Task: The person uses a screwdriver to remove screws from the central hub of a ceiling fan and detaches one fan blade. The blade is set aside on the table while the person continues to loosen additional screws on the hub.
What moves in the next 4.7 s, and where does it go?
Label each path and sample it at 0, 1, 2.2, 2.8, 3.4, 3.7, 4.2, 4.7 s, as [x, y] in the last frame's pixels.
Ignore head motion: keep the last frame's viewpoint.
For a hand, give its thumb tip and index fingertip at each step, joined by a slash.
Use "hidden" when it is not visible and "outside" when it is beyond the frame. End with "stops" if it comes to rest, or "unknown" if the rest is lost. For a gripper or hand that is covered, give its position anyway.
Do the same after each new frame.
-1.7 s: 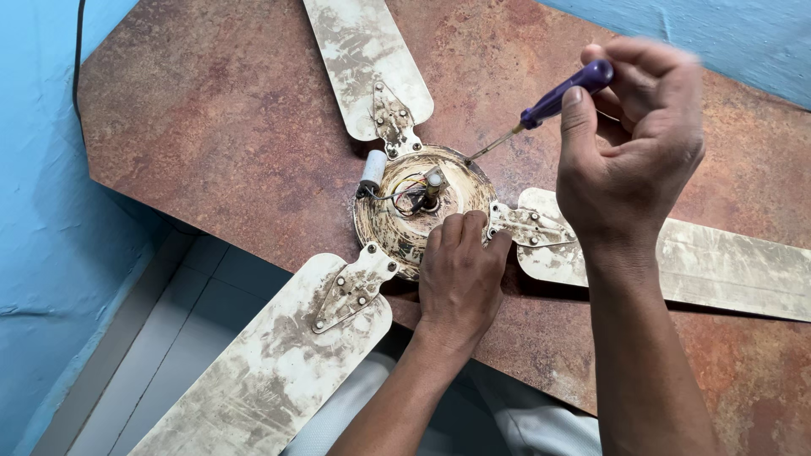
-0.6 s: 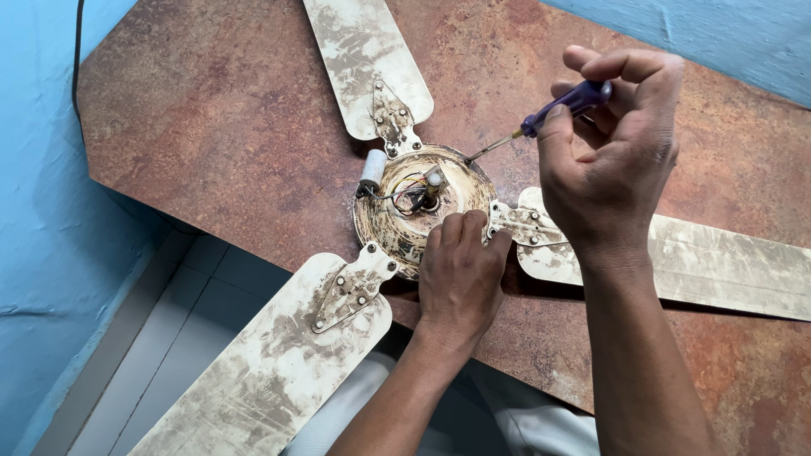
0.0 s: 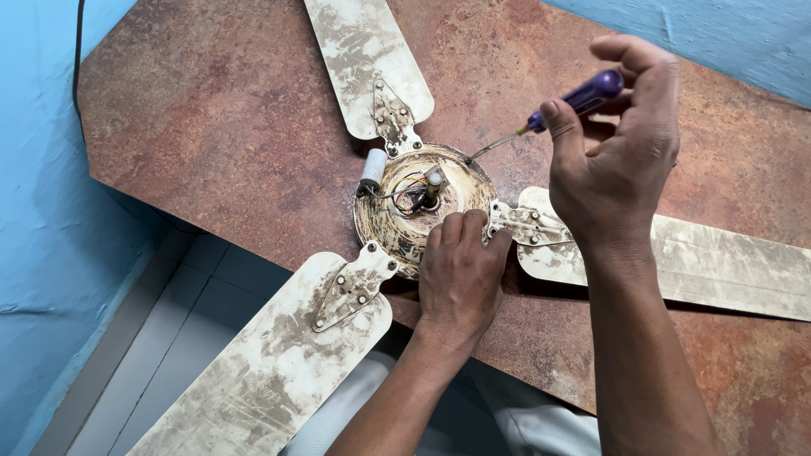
purple-handled screwdriver: [536, 122] [533, 120] [536, 123] [533, 118] [597, 120] [587, 141] [579, 154] [575, 173]
right hand: [547, 97]/[599, 60] [555, 89]/[607, 72] [550, 87]/[586, 51] [539, 100]/[581, 60] [656, 90]/[684, 78] [641, 110]/[659, 98] [633, 133]/[641, 129] [606, 167]/[599, 171]

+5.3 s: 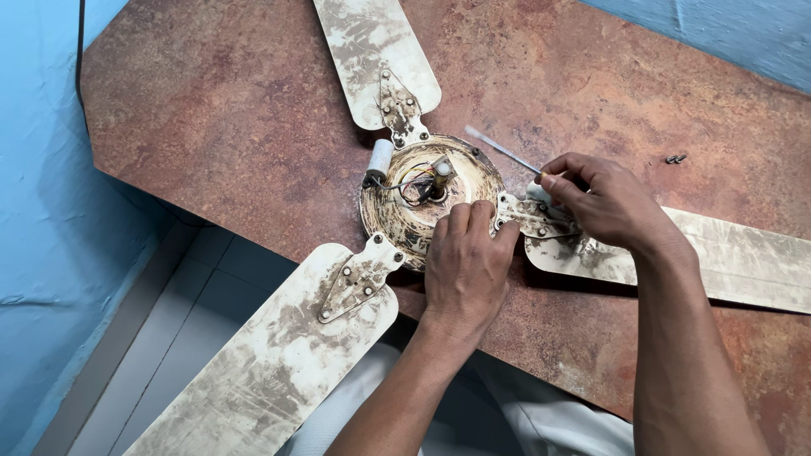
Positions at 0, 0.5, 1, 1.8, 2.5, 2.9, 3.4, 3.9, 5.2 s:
purple-handled screwdriver: [537, 172] [540, 160] [524, 169] [509, 174] [621, 166] [623, 137] [618, 140] [618, 134] [601, 153]
right hand: [548, 181]/[548, 182] [550, 167]/[569, 181] [530, 173]/[555, 181] [527, 182]/[504, 155] [509, 155]/[520, 156] [509, 141]/[525, 142] [505, 154]/[521, 158] [500, 150]/[521, 150] [477, 161]/[515, 179]

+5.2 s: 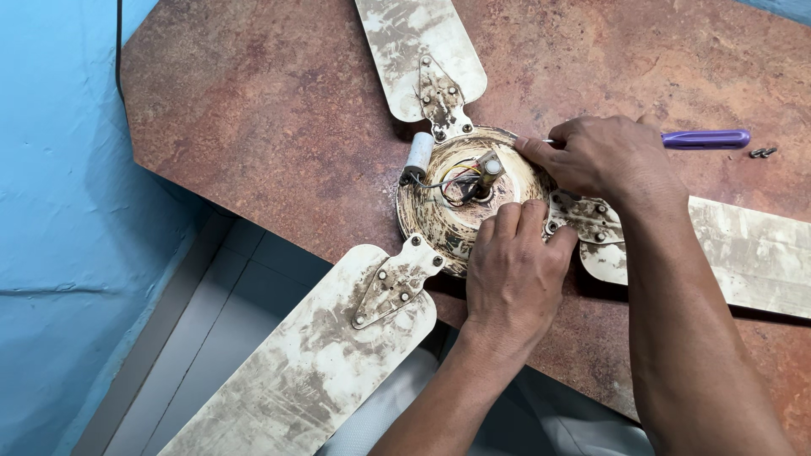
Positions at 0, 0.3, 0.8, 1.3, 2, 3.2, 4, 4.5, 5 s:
purple-handled screwdriver: [665, 141] [666, 148] [664, 142] [661, 146] [669, 154] [564, 115] [572, 114] [584, 102] [700, 91]
small dark screw: hidden hidden hidden hidden hidden [529, 143] [529, 147] [539, 136] [598, 103]
right hand: [519, 152]/[562, 171] [516, 151]/[564, 175] [519, 150]/[569, 188] [522, 149]/[561, 172] [528, 139]/[562, 152] [545, 152]/[539, 139] [541, 152]/[545, 123] [550, 142]/[552, 114] [624, 112]/[621, 103]

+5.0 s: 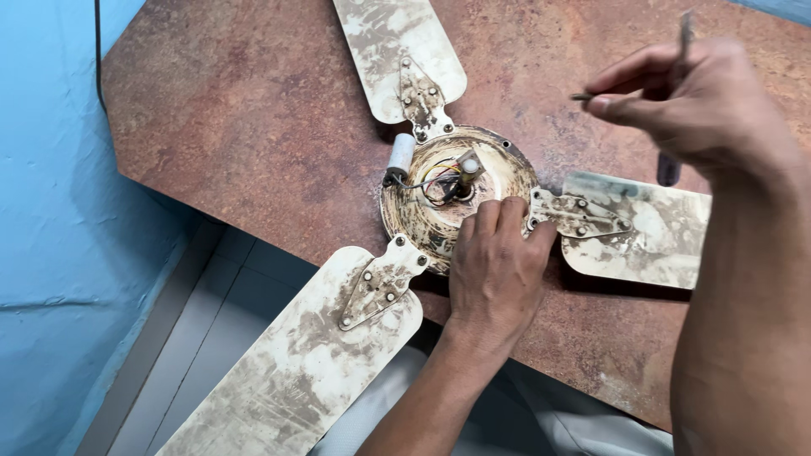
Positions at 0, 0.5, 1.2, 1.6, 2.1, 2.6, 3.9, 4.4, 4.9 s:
purple-handled screwdriver: [678, 82] [804, 155] outside outside [801, 131] outside [571, 302] [572, 310] [579, 312]
dirty white fan blade: [684, 239] [684, 239] [684, 239] [684, 239] [684, 239] [684, 239] [684, 239] [773, 253] outside
small dark screw: [580, 98] [753, 65] [660, 93] [747, 127] [732, 154] hidden [748, 152] stops
left hand: [528, 242]/[543, 232] [515, 241]/[539, 228] [510, 247]/[534, 232] [513, 248]/[534, 230] [514, 248]/[536, 228] [515, 221]/[514, 186] [505, 238]/[514, 262] [510, 241]/[515, 268] [519, 243]/[524, 270]
right hand: [606, 105]/[603, 97] [752, 83]/[758, 74] [711, 99]/[706, 110] [755, 143]/[773, 147] [749, 163]/[766, 160] [672, 106]/[705, 111] [623, 302]/[656, 158] [654, 304]/[669, 177] [736, 228]/outside

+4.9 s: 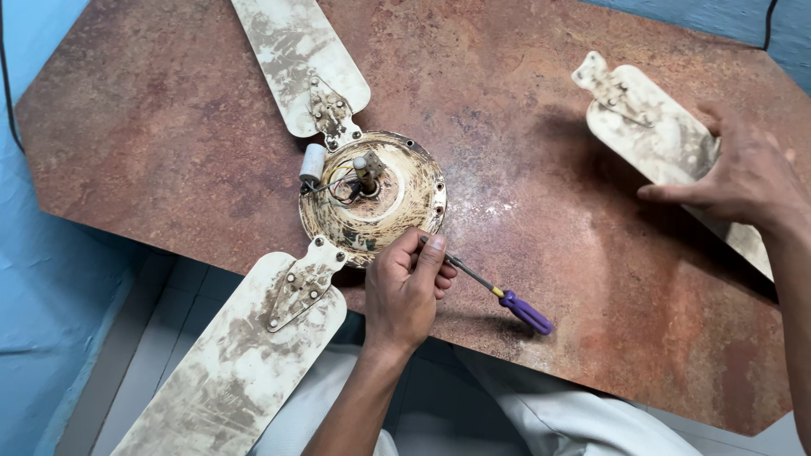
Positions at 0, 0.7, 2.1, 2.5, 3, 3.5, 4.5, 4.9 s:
purple-handled screwdriver: [499, 293] [498, 290] [470, 206] [501, 180] [481, 209] [466, 204] [458, 211] [449, 210]
dirty white fan blade: [701, 171] [730, 155] [695, 220] stops
left hand: [438, 235]/[448, 261] [442, 234]/[452, 258] [353, 206]/[378, 210] [351, 210]/[382, 203] [357, 221]/[367, 209] [364, 222]/[376, 208] [369, 220]/[379, 208] [383, 242]/[387, 223]
right hand: [645, 204]/[707, 112] [670, 169]/[711, 162] [537, 218]/[513, 186] [529, 160]/[557, 127] [465, 190]/[535, 153] [452, 192]/[513, 140] [440, 214]/[494, 122] [433, 217]/[460, 155]

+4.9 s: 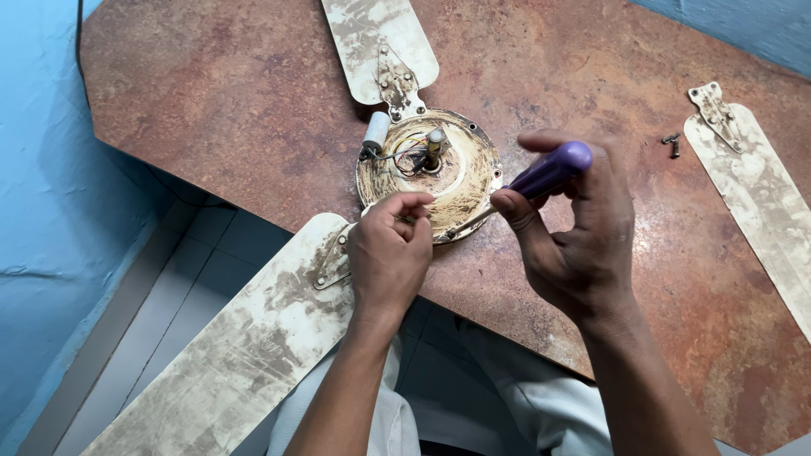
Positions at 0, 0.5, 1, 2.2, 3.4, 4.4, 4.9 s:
purple-handled screwdriver: [513, 193] [497, 191] [494, 193] [496, 193] [500, 200] [492, 186] [484, 193]
left hand: [420, 223]/[426, 206] [441, 240]/[444, 224] [439, 230]/[457, 215] [472, 233]/[450, 229] [476, 233]/[457, 216] [471, 230]/[456, 219] [467, 234]/[458, 217]
right hand: [492, 199]/[540, 140] [488, 207]/[551, 154] [511, 187]/[547, 150] [479, 209]/[494, 169] [463, 216]/[514, 141] [476, 195]/[523, 138] [472, 208]/[509, 152]

